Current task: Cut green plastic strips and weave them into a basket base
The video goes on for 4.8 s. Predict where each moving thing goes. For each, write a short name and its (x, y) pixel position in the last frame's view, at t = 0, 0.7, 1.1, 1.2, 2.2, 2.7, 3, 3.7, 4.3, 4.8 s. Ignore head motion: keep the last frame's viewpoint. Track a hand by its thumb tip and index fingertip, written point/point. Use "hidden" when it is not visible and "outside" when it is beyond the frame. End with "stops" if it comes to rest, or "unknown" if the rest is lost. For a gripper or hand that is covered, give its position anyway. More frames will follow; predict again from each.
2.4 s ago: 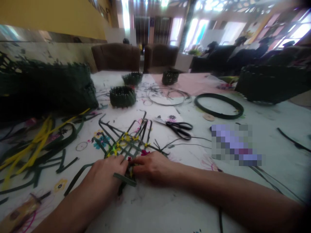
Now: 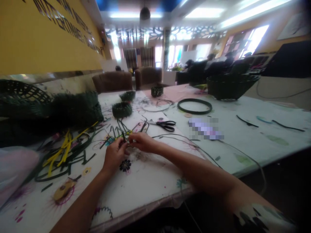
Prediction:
long green plastic strip: (177, 137) (174, 135) (174, 135) (174, 136) (175, 128) (176, 130) (169, 137) (167, 144) (176, 130) (174, 133)
left hand: (128, 143)/(126, 145) (131, 145)/(129, 147) (131, 143)/(128, 147) (129, 143)/(126, 148) (122, 140)/(121, 143) (124, 141)/(123, 146) (126, 143)/(123, 150) (124, 143)/(122, 149) (129, 143)/(128, 141) (125, 141)/(124, 142)
right hand: (130, 145)/(130, 144) (133, 141)/(132, 143) (134, 139)/(132, 141) (138, 133)/(136, 135) (133, 138)/(132, 142) (131, 141)/(131, 147) (129, 144)/(136, 150) (130, 153)/(128, 153) (131, 142)/(131, 145) (130, 144)/(126, 143)

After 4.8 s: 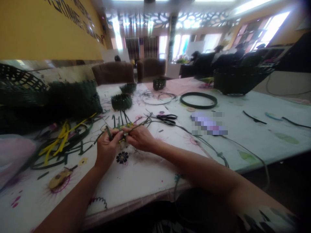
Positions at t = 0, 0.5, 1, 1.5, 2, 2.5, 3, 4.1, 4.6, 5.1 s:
green and yellow woven basket base: (122, 128) (120, 129) (125, 127) (126, 129) (126, 128) (123, 129) (122, 129) (81, 118) (85, 118) (92, 124)
long green plastic strip: (175, 127) (167, 144) (169, 141) (169, 144) (174, 134) (171, 133) (179, 126) (166, 126) (197, 93) (162, 139)
left hand: (122, 133)/(121, 134) (112, 128)/(109, 130) (128, 138)/(126, 135) (126, 135)/(126, 136) (128, 142)/(128, 141) (127, 139)/(126, 138) (126, 138)/(125, 138) (88, 124)/(88, 128) (87, 123)/(86, 131) (102, 129)/(101, 132)
right hand: (127, 136)/(124, 135) (131, 135)/(128, 136) (133, 137)/(131, 138) (134, 136)/(133, 137) (135, 136)/(134, 137) (131, 131)/(133, 135) (131, 130)/(134, 135) (151, 139)/(148, 124) (227, 95)/(220, 97) (149, 121)/(152, 123)

